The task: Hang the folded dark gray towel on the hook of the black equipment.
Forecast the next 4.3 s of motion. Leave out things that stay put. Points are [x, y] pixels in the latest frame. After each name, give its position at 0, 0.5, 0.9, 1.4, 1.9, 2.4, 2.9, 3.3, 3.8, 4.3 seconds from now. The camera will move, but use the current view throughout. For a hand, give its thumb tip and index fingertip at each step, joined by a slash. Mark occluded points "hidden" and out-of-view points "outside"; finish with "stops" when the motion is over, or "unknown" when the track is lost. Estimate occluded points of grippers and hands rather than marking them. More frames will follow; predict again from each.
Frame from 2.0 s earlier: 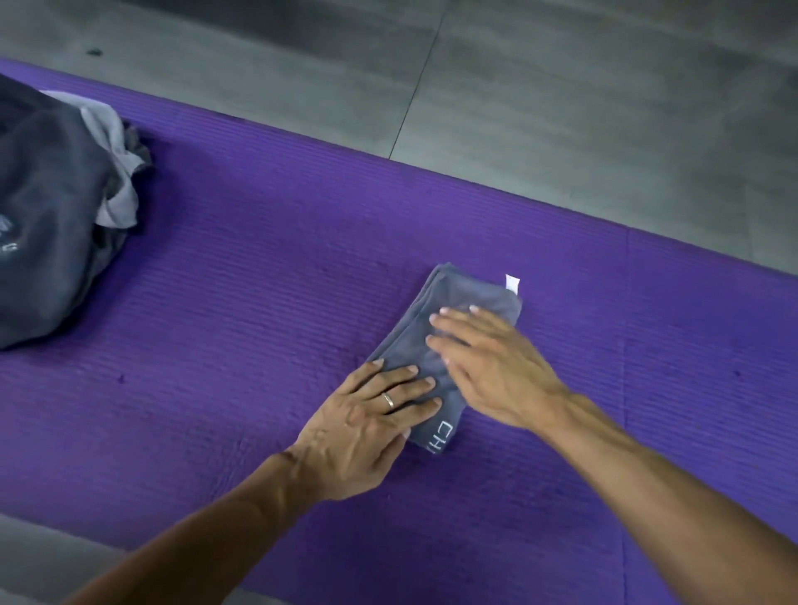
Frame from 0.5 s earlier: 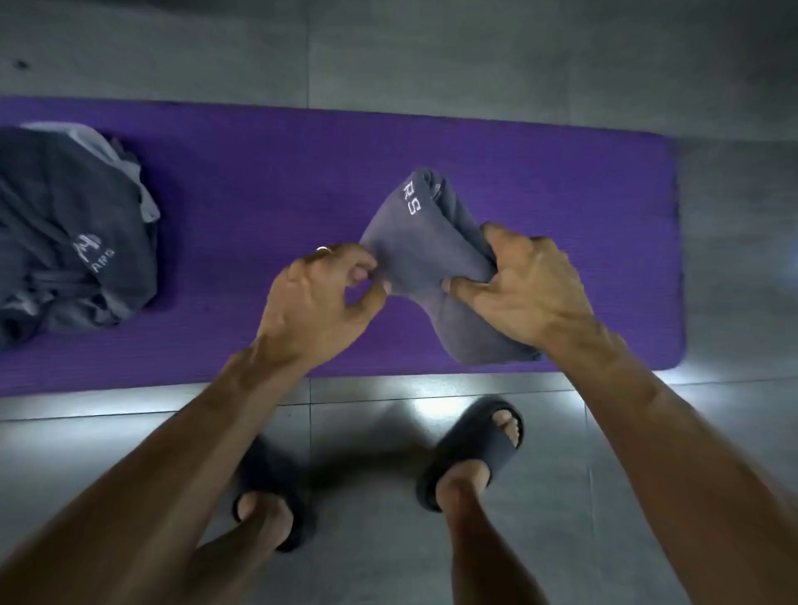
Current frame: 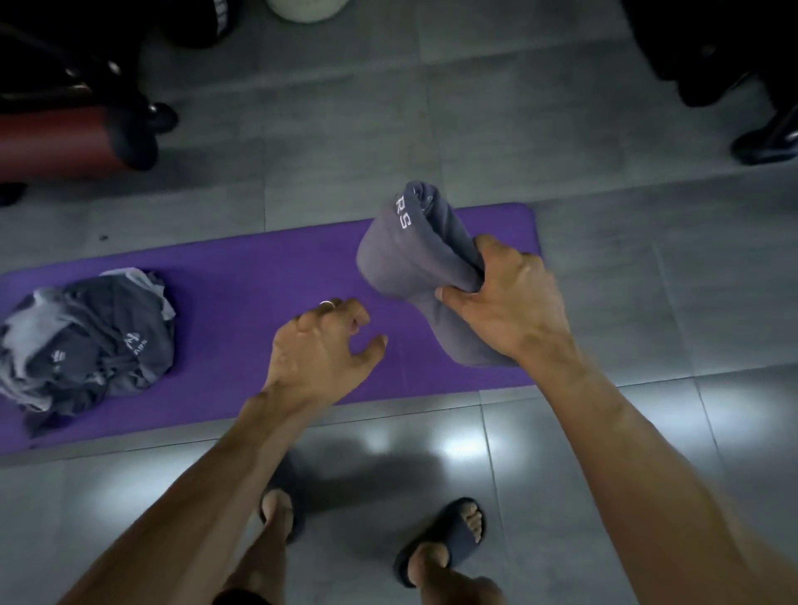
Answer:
dark gray towel: [434, 274] outside outside outside outside outside outside outside outside outside
left hand: [384, 333]/[367, 319] [736, 77]/[685, 63] outside outside outside outside outside outside outside outside
right hand: [441, 283]/[470, 268] outside outside outside outside outside outside outside outside outside

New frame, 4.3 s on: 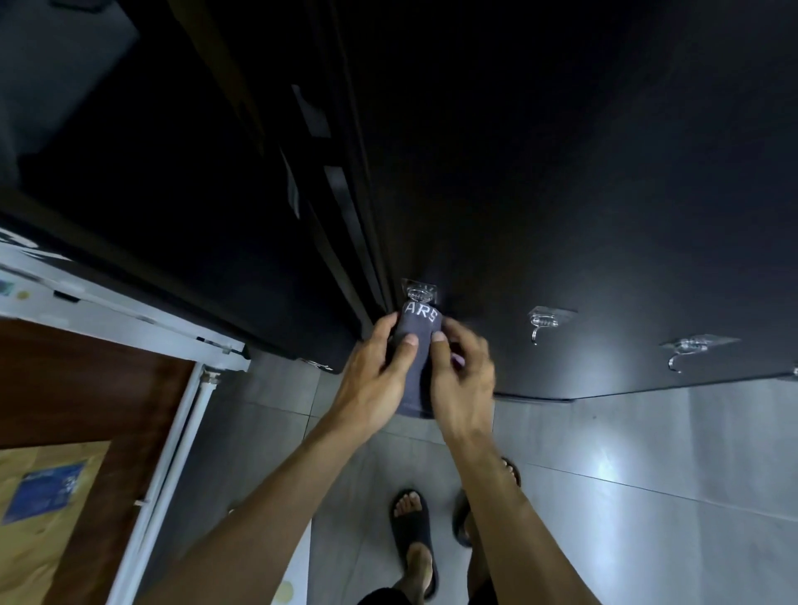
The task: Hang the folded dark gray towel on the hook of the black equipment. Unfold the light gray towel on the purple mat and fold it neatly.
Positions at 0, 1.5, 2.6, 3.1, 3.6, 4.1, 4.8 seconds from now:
dark gray towel: [419, 355] [504, 470] hidden hidden hidden hidden hidden
left hand: [412, 333]/[403, 311] outside outside unknown
right hand: [438, 334]/[442, 320] outside/[465, 589] outside unknown

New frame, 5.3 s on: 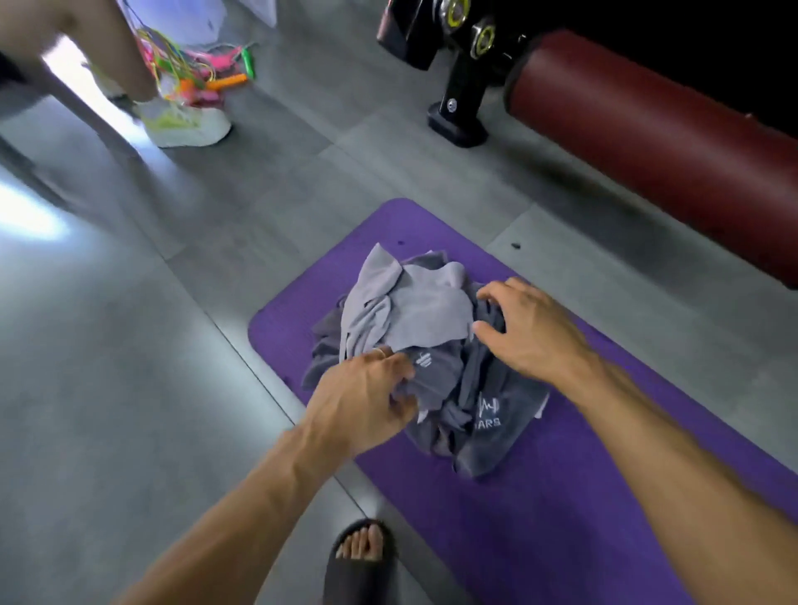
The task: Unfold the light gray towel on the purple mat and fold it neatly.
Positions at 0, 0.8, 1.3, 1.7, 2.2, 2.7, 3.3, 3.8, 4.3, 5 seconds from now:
light gray towel: [405, 303] [444, 271] [558, 317] [682, 407] outside outside outside outside [625, 561] [672, 589]
left hand: [411, 394]/[410, 377] [437, 258]/[437, 231] [565, 287]/[571, 255] [686, 401]/[657, 362] outside [669, 576]/[671, 534] [679, 599]/[665, 586] [588, 560]/[569, 518] [528, 526]/[507, 498] outside
right hand: [472, 323]/[480, 296] [497, 280]/[494, 302] [659, 282]/[622, 294] outside outside outside [772, 578]/[780, 565] [699, 495]/[701, 497] [640, 434]/[621, 409] outside

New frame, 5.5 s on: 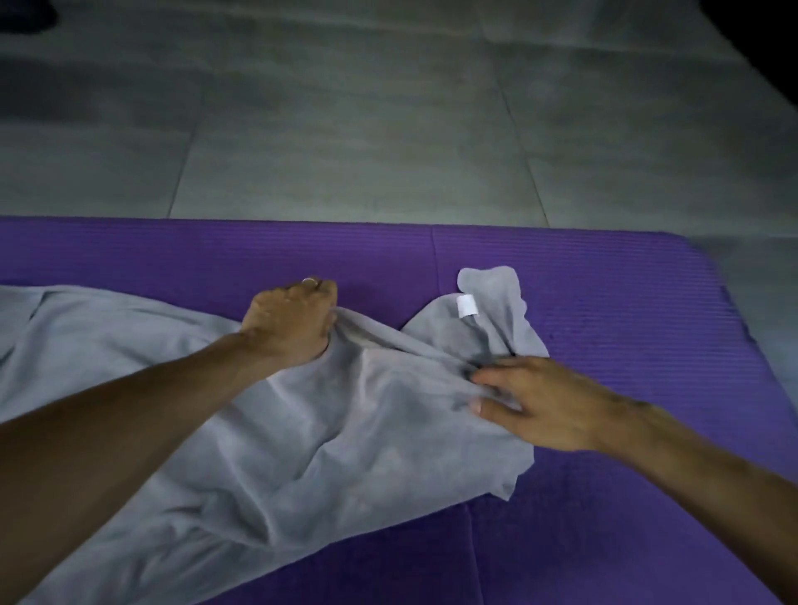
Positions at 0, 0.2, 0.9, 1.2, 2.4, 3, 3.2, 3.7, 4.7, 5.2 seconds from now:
light gray towel: [268, 437] [287, 438] [250, 409] [244, 424] [195, 428] [390, 434] [376, 413] [378, 428] [421, 427] [419, 412]
left hand: [332, 309]/[328, 297] [381, 336]/[381, 296] [422, 344]/[399, 311] [450, 415]/[449, 397] [501, 346]/[493, 364] [659, 468]/[657, 452] [612, 375]/[628, 349] [572, 279]/[564, 270] [674, 549]/[660, 494] [610, 452]/[578, 377]
right hand: [472, 399]/[481, 407] [509, 299]/[474, 275] [506, 304]/[514, 315] [511, 346]/[521, 356] [563, 374]/[556, 374] [751, 545]/[733, 530] [677, 410]/[676, 398] [636, 313]/[636, 310] [780, 560]/[784, 550] [717, 432]/[734, 408]

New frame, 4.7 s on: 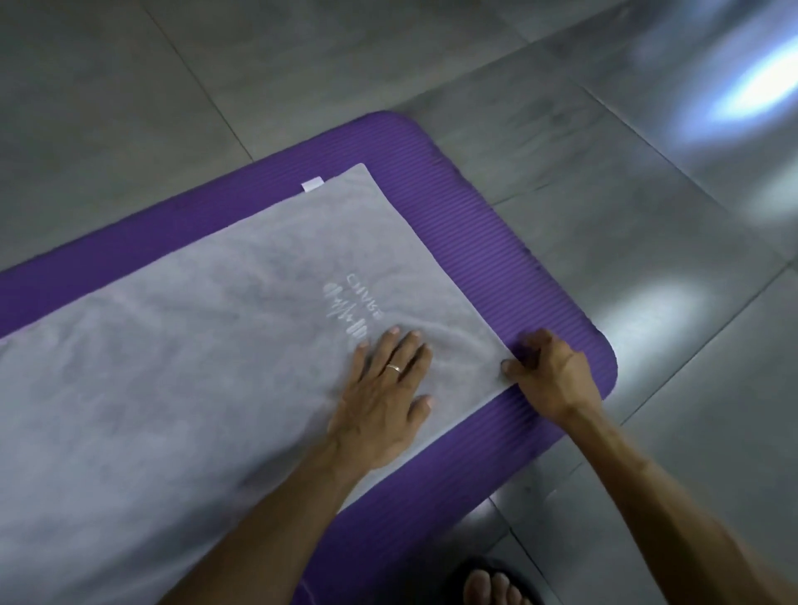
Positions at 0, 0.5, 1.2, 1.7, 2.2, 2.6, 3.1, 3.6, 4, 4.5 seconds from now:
light gray towel: [162, 430] [179, 411] [166, 448] [76, 493] [76, 493] [76, 493] [56, 495] [73, 514] [58, 511] [103, 480]
left hand: [426, 396]/[419, 355] [360, 346]/[322, 295] [364, 352]/[321, 312] [247, 540]/[248, 472] outside outside outside outside outside outside
right hand: [509, 354]/[518, 343] [439, 280]/[459, 249] [356, 327]/[351, 296] [376, 453]/[366, 407] outside outside outside outside outside outside

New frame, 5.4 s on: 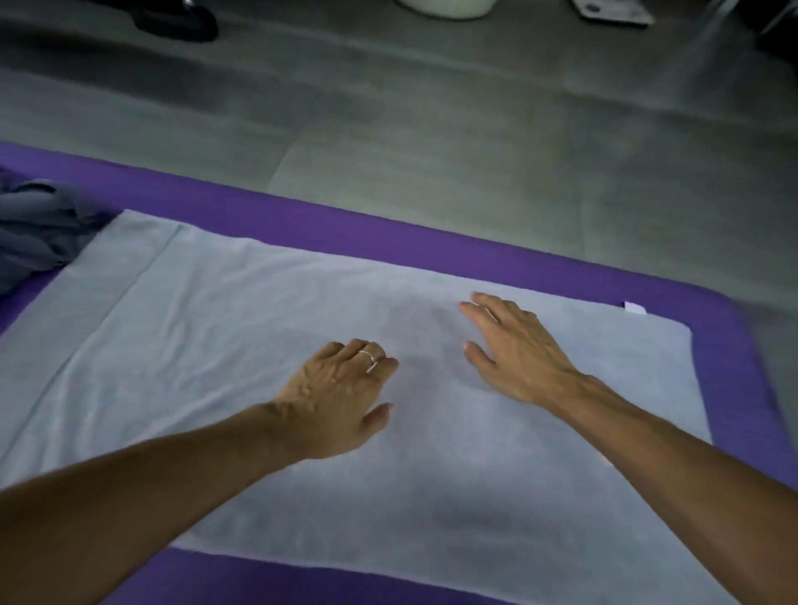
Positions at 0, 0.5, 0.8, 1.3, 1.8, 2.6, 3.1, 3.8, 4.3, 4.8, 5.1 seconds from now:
light gray towel: [362, 399] [362, 399] [384, 405] [343, 404] [295, 386] [302, 380] [259, 366] [233, 376] [209, 383] [191, 380] [191, 380]
left hand: [387, 408]/[381, 376] [730, 513]/[704, 476] [723, 511]/[734, 498] [638, 440]/[617, 449] [431, 449]/[422, 401] [30, 380]/[41, 397] outside [93, 360]/[66, 315] [124, 372]/[95, 314] [233, 390]/[226, 354] [318, 407]/[286, 368]
right hand: [464, 340]/[463, 302] [717, 415]/[702, 376] [719, 427]/[707, 379] [667, 374]/[659, 369] [517, 293]/[522, 292] [163, 219]/[179, 216] [73, 235]/[87, 226] [112, 268]/[117, 233] [173, 315]/[181, 281] [289, 303]/[292, 270] [356, 301]/[360, 270]

